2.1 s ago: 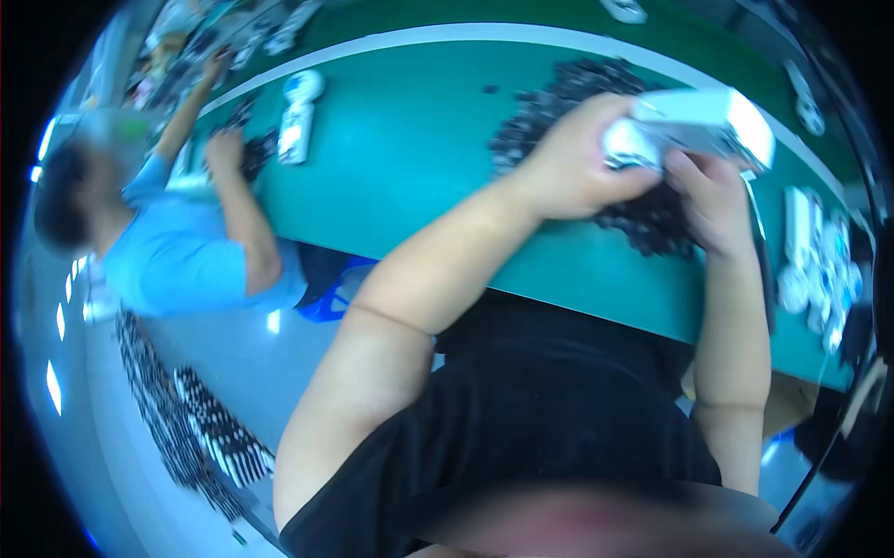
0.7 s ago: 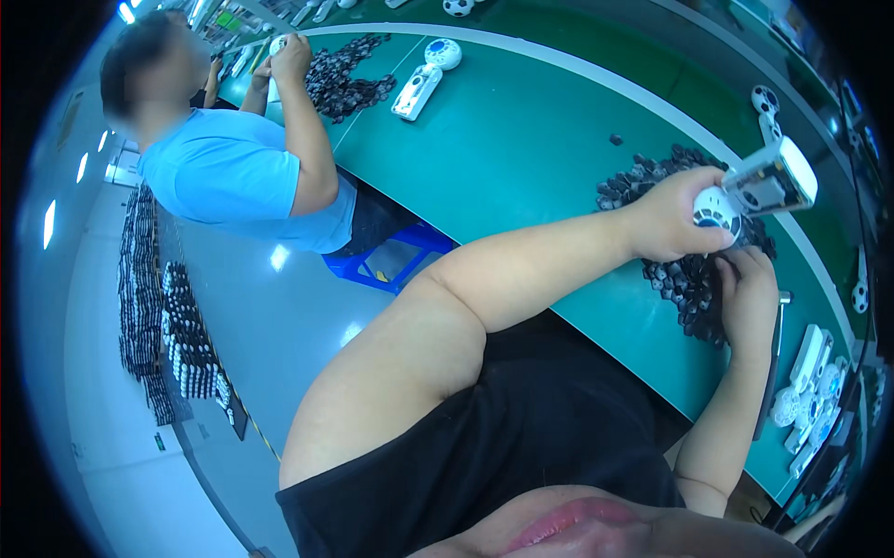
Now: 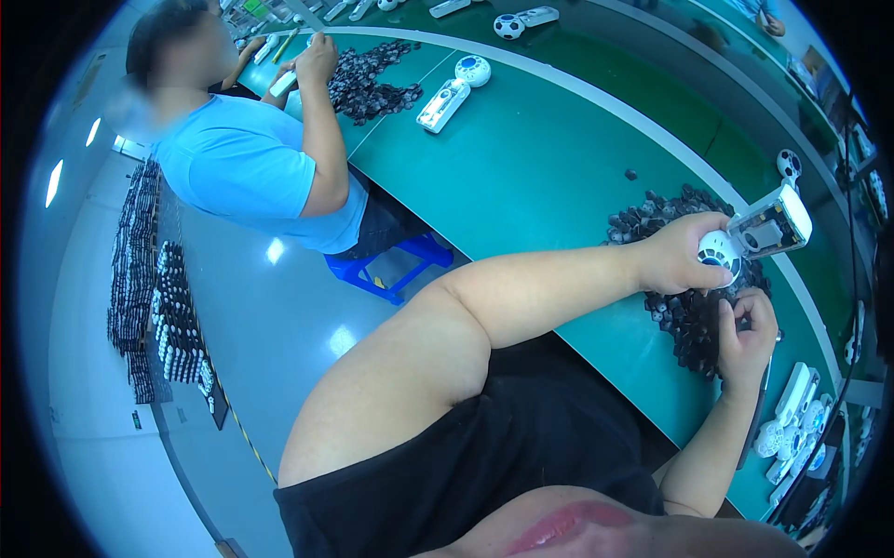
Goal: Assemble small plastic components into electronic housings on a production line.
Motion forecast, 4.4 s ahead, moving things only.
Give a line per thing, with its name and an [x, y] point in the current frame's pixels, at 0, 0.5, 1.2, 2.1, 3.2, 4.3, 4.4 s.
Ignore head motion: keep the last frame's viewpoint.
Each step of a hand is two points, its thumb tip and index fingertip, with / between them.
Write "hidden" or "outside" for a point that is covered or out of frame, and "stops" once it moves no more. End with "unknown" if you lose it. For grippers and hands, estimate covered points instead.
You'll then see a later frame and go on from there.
white folding soccer-ball fan: [750, 234] [753, 235] [757, 302] [750, 297] [754, 283] [775, 143] [775, 143]
left hand: [729, 282]/[739, 245] [726, 285]/[736, 245] [716, 315]/[732, 268] [711, 317]/[729, 279] [717, 298]/[732, 274] [462, 92]/[433, 77] [459, 100]/[432, 86]
right hand: [730, 306]/[740, 321] [735, 302]/[738, 295] [724, 317]/[737, 329] [728, 304]/[729, 306] [708, 299]/[730, 253] [719, 292]/[723, 282] [718, 293]/[722, 282]

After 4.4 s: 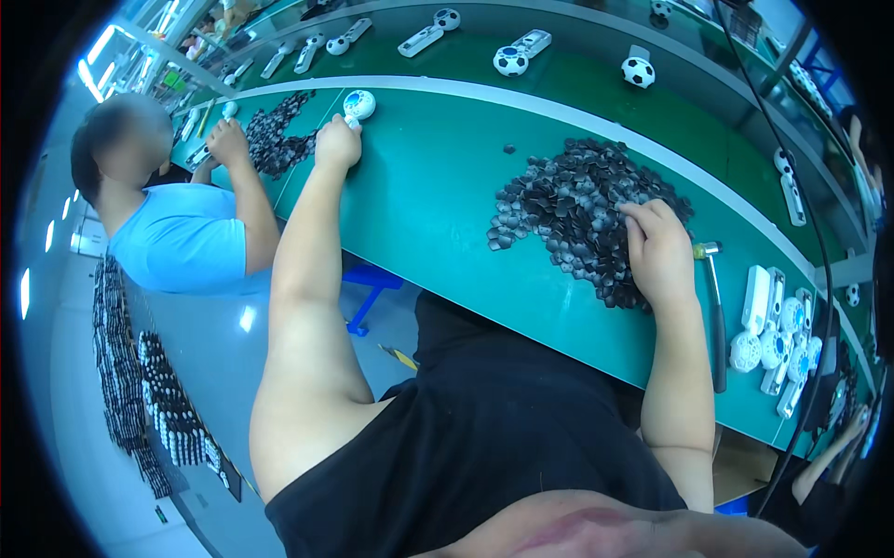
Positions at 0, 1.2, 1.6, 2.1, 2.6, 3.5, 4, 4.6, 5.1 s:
white folding soccer-ball fan: [353, 119] [587, 227] [588, 232] [587, 233] [587, 236] [582, 230] [588, 248] [599, 238] [600, 153]
small black pentagon piece: hidden hidden hidden hidden hidden [629, 224] [617, 247] hidden hidden
left hand: [364, 130]/[340, 122] [601, 197]/[602, 171] [605, 200]/[607, 173] [608, 210]/[607, 175] [604, 221]/[606, 182] [607, 245]/[612, 190] [603, 273]/[625, 224] [569, 235]/[585, 180] [569, 135]/[599, 152]
right hand: [629, 226]/[630, 215] [623, 220]/[635, 215] [617, 211]/[616, 218] [612, 213]/[613, 224] [620, 214]/[607, 175] [633, 228]/[637, 224] [616, 245]/[642, 256] [629, 216]/[640, 222] [616, 231]/[620, 220]

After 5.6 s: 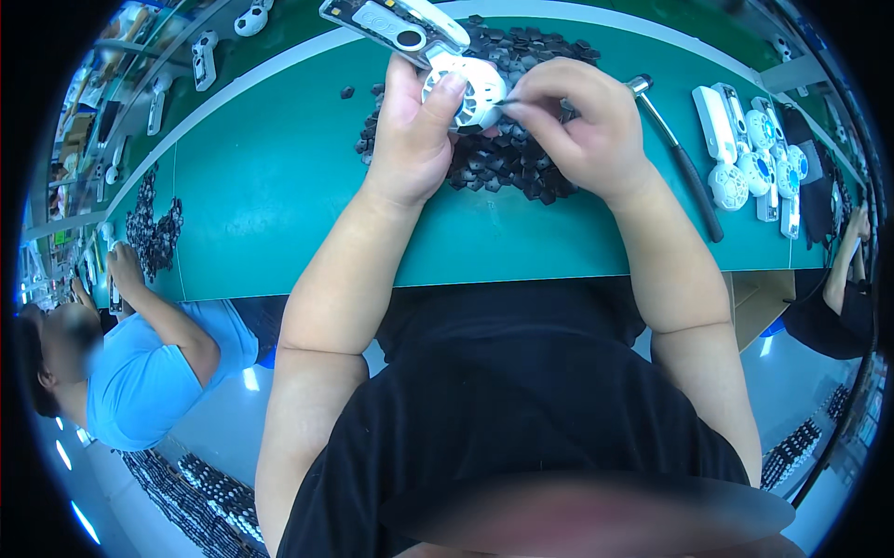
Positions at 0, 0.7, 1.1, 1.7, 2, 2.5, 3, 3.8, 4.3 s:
white folding soccer-ball fan: [430, 59] [440, 65] [440, 57] [435, 61] [486, 66] [460, 57] [477, 64] [489, 76] [478, 80]
small black pentagon piece: [504, 102] [498, 107] [497, 82] hidden hidden hidden hidden hidden hidden
small black pentagon piece: hidden hidden hidden hidden [534, 77] [530, 92] [509, 92] [503, 117] hidden
left hand: [459, 75]/[449, 41] [478, 89]/[443, 44] [466, 66]/[431, 29] [452, 67]/[449, 51] [513, 106]/[490, 81] [487, 98]/[488, 61] [504, 121]/[495, 69] [508, 135]/[503, 78] [515, 127]/[495, 74]
right hand: [521, 109]/[524, 94] [494, 108]/[506, 95] [495, 89]/[504, 83] [518, 103]/[526, 94] [539, 95]/[540, 78] [539, 101]/[544, 91] [521, 101]/[526, 98] [515, 117]/[472, 85] [491, 113]/[470, 82]

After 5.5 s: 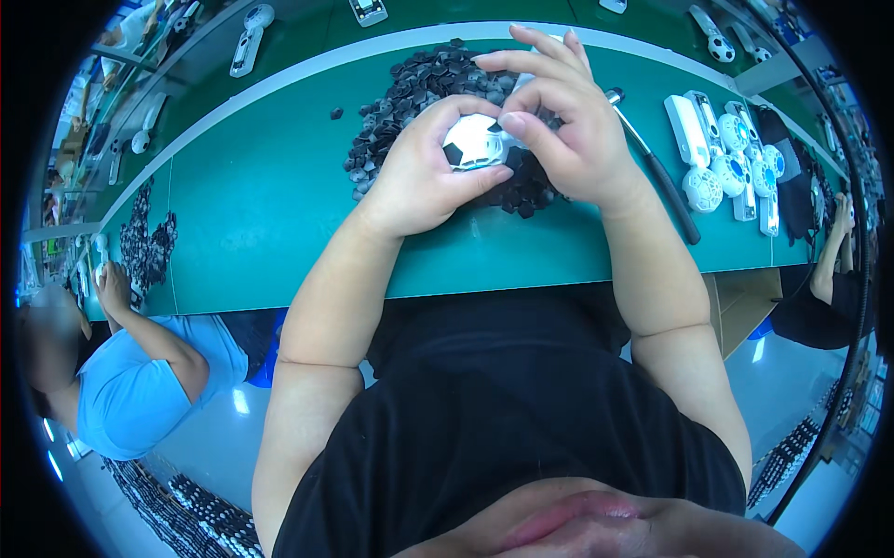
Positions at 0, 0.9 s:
white folding soccer-ball fan: [496, 123] [486, 89]
left hand: [505, 172]/[492, 118] [470, 156]/[463, 106]
right hand: [507, 116]/[511, 117] [457, 158]/[450, 76]

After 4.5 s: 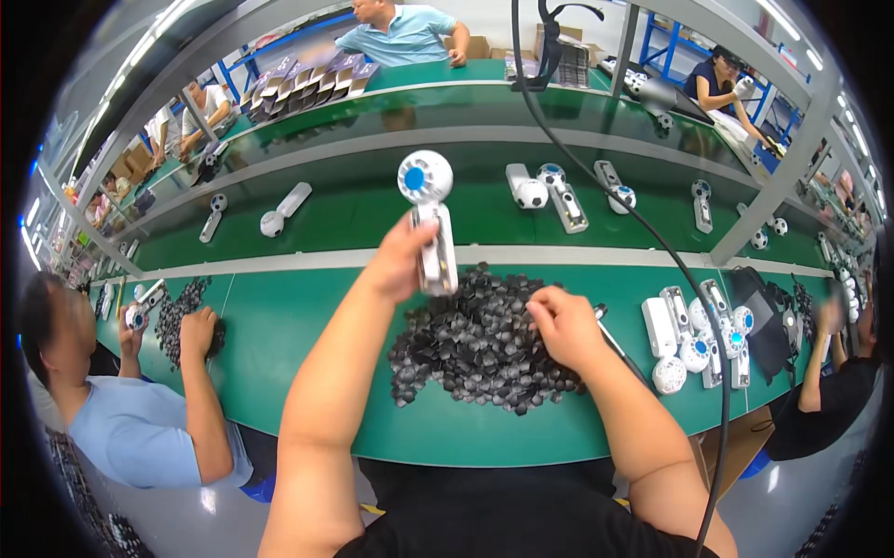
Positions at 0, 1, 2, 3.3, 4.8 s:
white folding soccer-ball fan: [430, 220] [424, 351] [346, 346] [306, 360] [238, 360]
left hand: [436, 226]/[447, 211] [434, 333]/[451, 311] [391, 321]/[396, 296] [375, 386]/[374, 333] [319, 394]/[316, 343]
right hand: [530, 309]/[533, 308] [476, 350]/[481, 346] [449, 345]/[452, 333] [373, 358]/[373, 342] [298, 382]/[301, 319]

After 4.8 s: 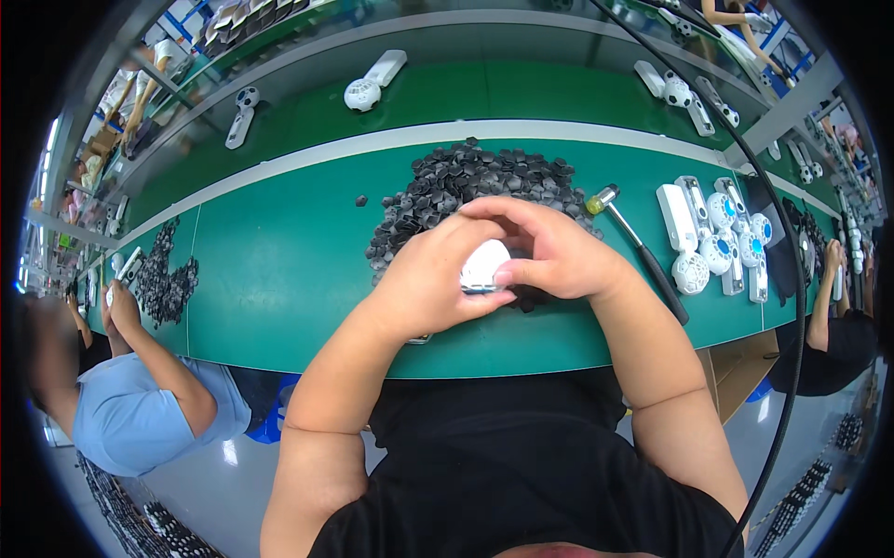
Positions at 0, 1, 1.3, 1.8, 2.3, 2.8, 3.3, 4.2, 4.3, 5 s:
white folding soccer-ball fan: [478, 273] [434, 147] [487, 170] [487, 171] [438, 150] [441, 152] [454, 162] [421, 151] [422, 151] [461, 152]
small black pentagon piece: hidden hidden hidden [544, 179] [508, 205] [505, 222] [501, 225] hidden hidden hidden
left hand: [501, 299]/[498, 236] [432, 166]/[463, 158] [495, 202]/[486, 182] [499, 209]/[507, 187] [435, 180]/[451, 151] [452, 190]/[452, 146] [473, 209]/[456, 155] [443, 190]/[438, 145] [442, 191]/[437, 144] [491, 211]/[468, 154]
right hand: [494, 288]/[463, 210] [524, 208]/[535, 209] [531, 214]/[531, 214] [548, 182]/[540, 172] [512, 219]/[513, 208] [515, 223]/[520, 223] [496, 214]/[487, 181] [521, 226]/[526, 213] [522, 226]/[527, 213] [538, 211]/[543, 209]

